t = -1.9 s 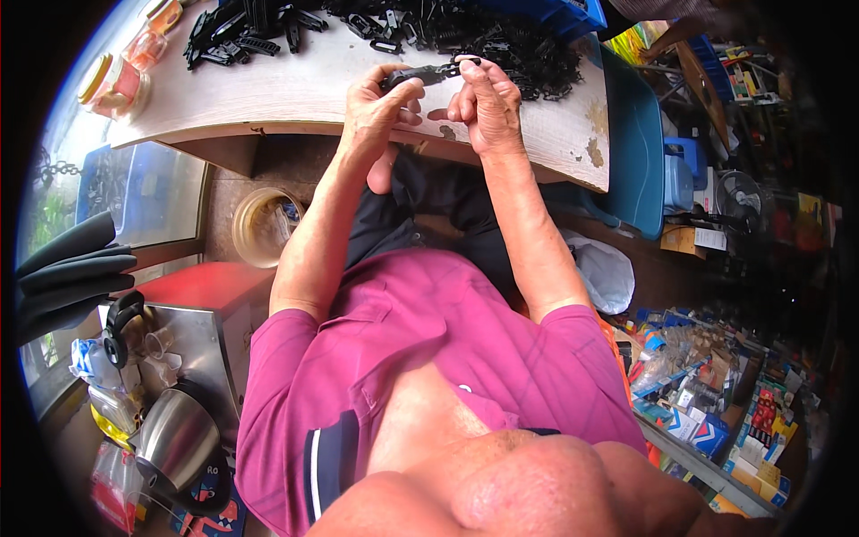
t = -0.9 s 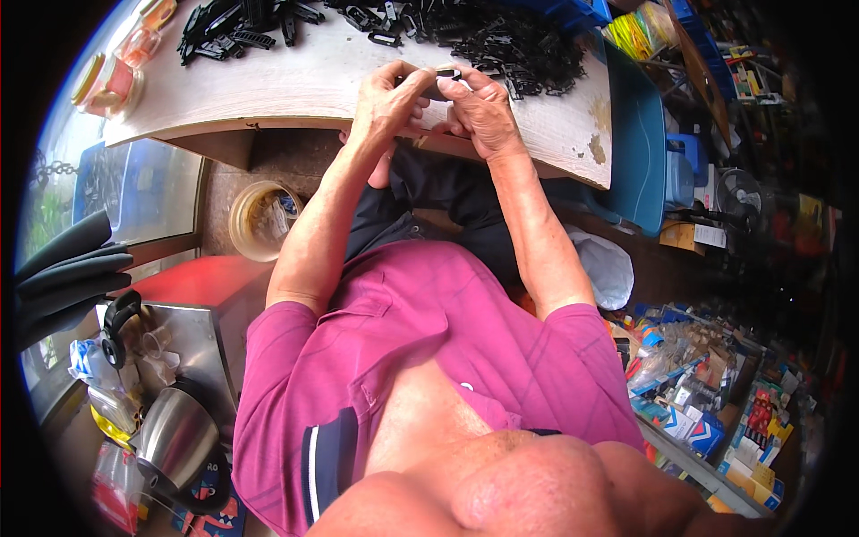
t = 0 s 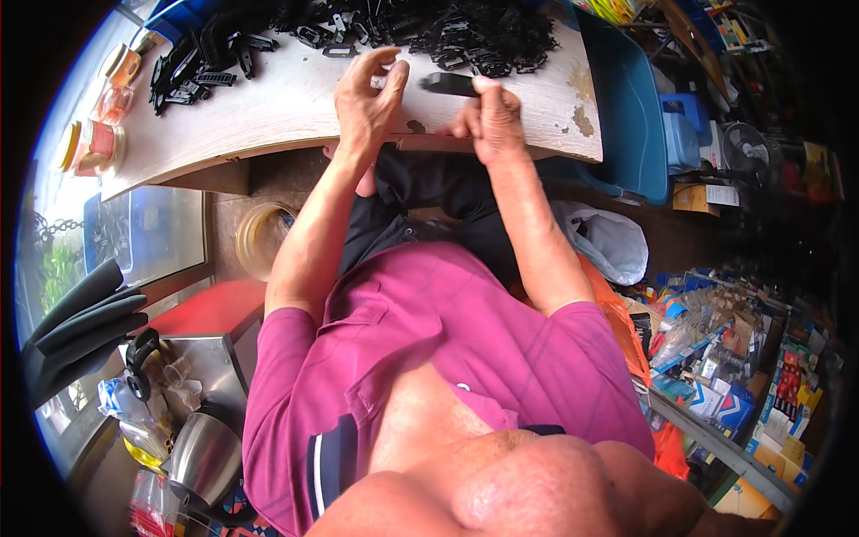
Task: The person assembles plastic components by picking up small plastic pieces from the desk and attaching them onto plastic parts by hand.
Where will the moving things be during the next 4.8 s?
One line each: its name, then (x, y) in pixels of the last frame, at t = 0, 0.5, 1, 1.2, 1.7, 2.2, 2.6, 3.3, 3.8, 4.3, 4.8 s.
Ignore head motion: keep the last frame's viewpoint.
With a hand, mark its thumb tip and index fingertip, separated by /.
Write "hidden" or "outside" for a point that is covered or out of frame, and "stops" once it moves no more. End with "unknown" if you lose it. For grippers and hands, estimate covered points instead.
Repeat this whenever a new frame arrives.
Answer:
long black plastic housing: (451, 85) (607, 98) hidden hidden hidden hidden hidden hidden hidden hidden hidden
small black plastic clip: hidden hidden hidden (398, 65) (435, 67) (441, 66) (441, 76) (443, 83) (443, 85) (423, 74) (415, 84)
long black plastic housing: hidden hidden hidden hidden hidden hidden hidden (322, 56) (321, 76) (400, 85) (400, 91)
left hand: (406, 66)/(396, 50) (416, 57)/(412, 50) (411, 60)/(407, 53) (418, 60)/(412, 55) (443, 69)/(438, 52) (443, 74)/(432, 58) (282, 62)/(288, 37) (314, 80)/(321, 61) (318, 84)/(316, 68) (402, 93)/(396, 79) (413, 95)/(405, 79)
right hand: (477, 78)/(479, 112) (622, 99)/(604, 106) (508, 70)/(507, 79) (475, 68)/(469, 77) (447, 66)/(448, 81) (450, 66)/(451, 78) (458, 71)/(460, 77) (457, 74)/(460, 79) (457, 74)/(457, 83) (439, 67)/(441, 74) (425, 78)/(430, 83)

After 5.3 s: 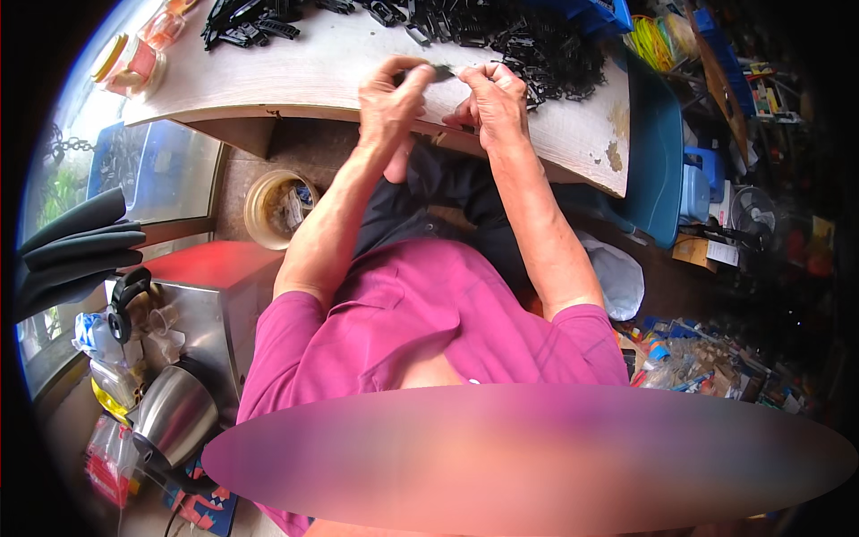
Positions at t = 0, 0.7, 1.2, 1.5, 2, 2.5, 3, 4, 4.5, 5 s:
long black plastic housing: (424, 75) (369, 52) (396, 49) (405, 58) (426, 67) (431, 75) (432, 77) (446, 82) (630, 120) hidden
small black plastic clip: hidden (417, 34) (420, 55) (432, 55) (453, 55) (445, 57) (448, 58) hidden hidden hidden
left hand: (428, 68)/(427, 65) (376, 54)/(367, 45) (404, 53)/(395, 41) (412, 64)/(404, 48) (428, 77)/(426, 65) (432, 85)/(430, 74) (433, 87)/(429, 74) (437, 73)/(440, 77) (475, 78)/(477, 67) (496, 77)/(494, 91)
right hand: (463, 68)/(469, 75) (420, 43)/(425, 46) (416, 62)/(418, 68) (423, 63)/(427, 72) (463, 52)/(461, 55) (458, 59)/(454, 62) (456, 62)/(451, 61) (465, 74)/(463, 94) (647, 137)/(629, 140) (529, 91)/(525, 91)

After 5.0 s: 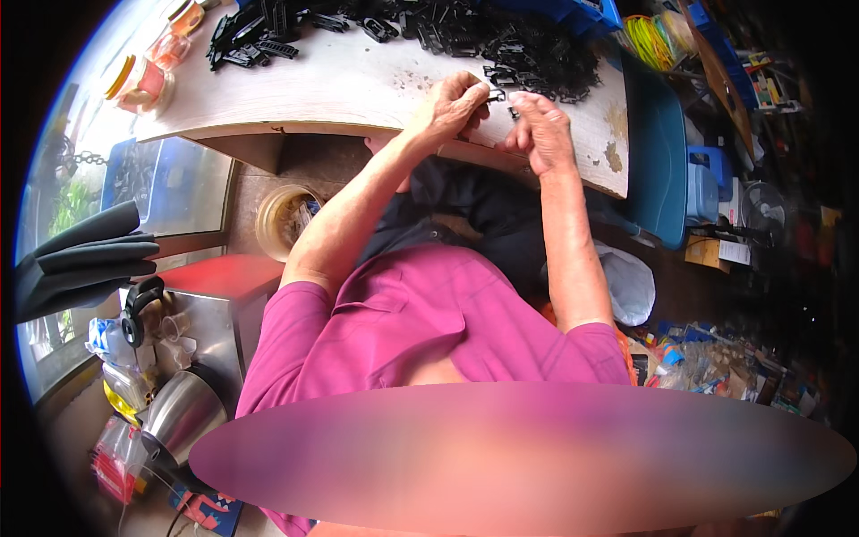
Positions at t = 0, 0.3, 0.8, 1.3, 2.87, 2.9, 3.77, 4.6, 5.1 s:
small black plastic clip: (495, 95) (491, 104) (492, 105) (492, 107) (466, 92) (466, 93) hidden hidden hidden
long black plastic housing: hidden hidden hidden (383, 73) (445, 96) (445, 97) (445, 100) (414, 75) (416, 66)
left hand: (485, 85)/(485, 99) (479, 86)/(480, 97) (347, 38)/(351, 25) (390, 76)/(381, 55) (449, 106)/(451, 88) (448, 106)/(451, 88) (457, 100)/(452, 86) (423, 79)/(418, 67) (423, 72)/(417, 62)
right hand: (518, 97)/(516, 97) (501, 101)/(501, 106) (507, 96)/(506, 104) (508, 99)/(509, 111) (481, 85)/(482, 92) (480, 86)/(482, 92) (469, 87)/(474, 96) (457, 57)/(463, 55) (452, 72)/(459, 76)

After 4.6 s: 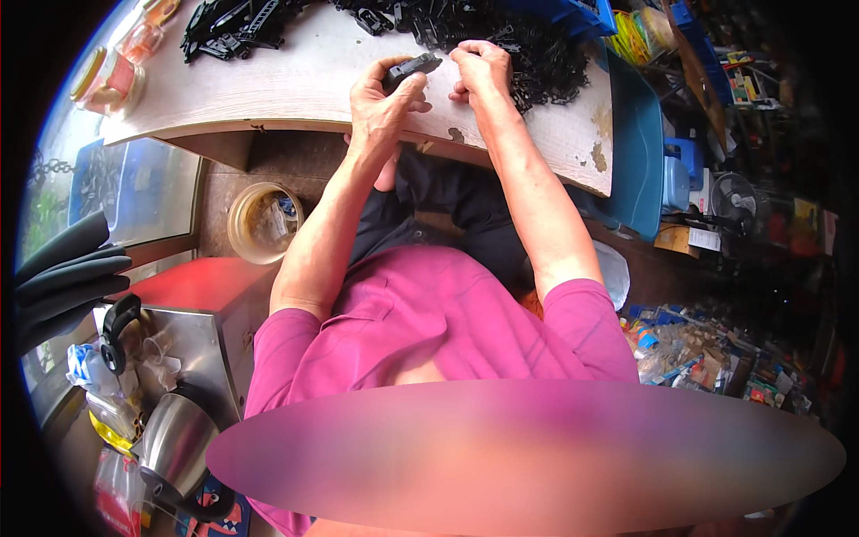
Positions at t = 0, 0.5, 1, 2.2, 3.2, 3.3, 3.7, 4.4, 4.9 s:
long black plastic housing: (411, 70) (412, 60) (427, 52) (428, 90) (444, 99) (447, 99) (473, 103) (616, 123) hidden
small black plastic clip: hidden hidden hidden hidden hidden hidden hidden (466, 60) (489, 87)
left hand: (421, 75)/(414, 62) (420, 67)/(413, 56) (435, 60)/(428, 48) (438, 100)/(434, 84) (441, 90)/(439, 95) (443, 90)/(441, 95) (464, 85)/(467, 95) (467, 68)/(461, 58) (485, 93)/(479, 95)
right hand: (451, 53)/(456, 50) (446, 67)/(452, 72) (446, 75)/(446, 75) (468, 73)/(465, 86) (469, 86)/(455, 109) (472, 87)/(458, 109) (497, 95)/(480, 112) (631, 141)/(615, 144) (519, 100)/(511, 97)

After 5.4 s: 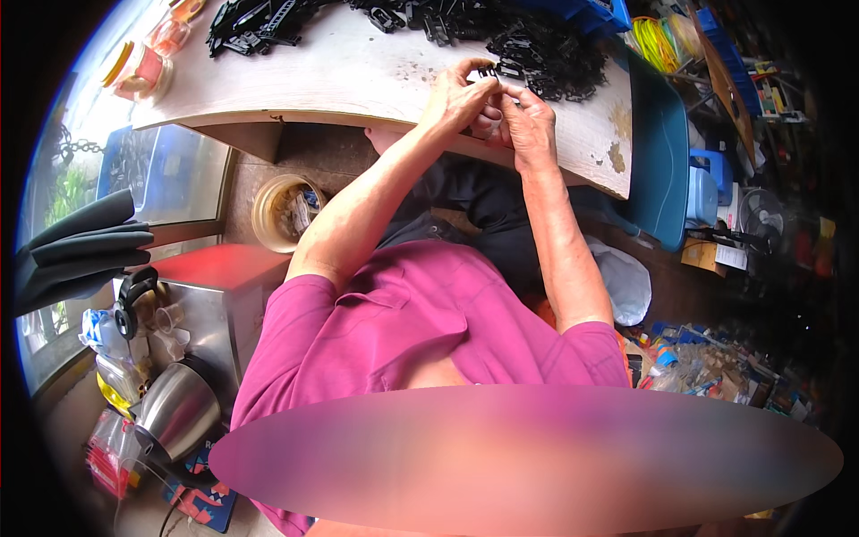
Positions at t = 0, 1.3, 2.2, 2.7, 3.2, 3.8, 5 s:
small black plastic clip: (487, 72) (481, 91) (481, 95) (491, 91) (488, 99) hidden hidden
long black plastic housing: hidden (298, 28) (351, 32) (464, 90) (471, 99) (460, 77) (448, 69)
left hand: (498, 84)/(492, 73) (316, 23)/(303, 16) (354, 42)/(340, 33) (467, 99)/(464, 85) (476, 106)/(477, 91) (463, 74)/(461, 72) (451, 72)/(447, 61)
right hand: (499, 90)/(490, 88) (501, 93)/(498, 99) (500, 93)/(498, 102) (512, 90)/(509, 99) (502, 95)/(503, 103) (504, 83)/(507, 87) (496, 69)/(501, 79)

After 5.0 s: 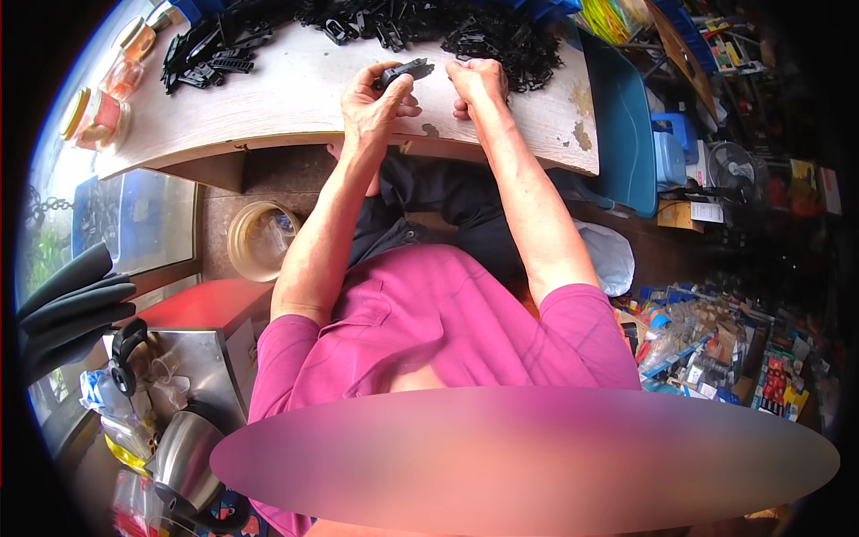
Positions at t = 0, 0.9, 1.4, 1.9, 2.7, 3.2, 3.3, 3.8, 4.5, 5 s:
long black plastic housing: (404, 74) (414, 67) (413, 67) (414, 72) (434, 89) (429, 86) (429, 88) (438, 93) (489, 92) (611, 126)
left hand: (408, 77)/(402, 67) (421, 75)/(411, 60) (418, 77)/(409, 59) (419, 84)/(413, 66) (428, 100)/(429, 83) (433, 79)/(432, 86) (433, 81)/(432, 85) (425, 82)/(429, 88) (435, 89)/(434, 84) (493, 103)/(498, 94)
right hand: (451, 66)/(456, 76) (430, 82)/(434, 86) (425, 88)/(425, 89) (460, 78)/(455, 88) (467, 76)/(458, 79) (462, 77)/(457, 88) (459, 78)/(456, 89) (453, 78)/(447, 102) (518, 92)/(511, 122) (626, 128)/(610, 133)

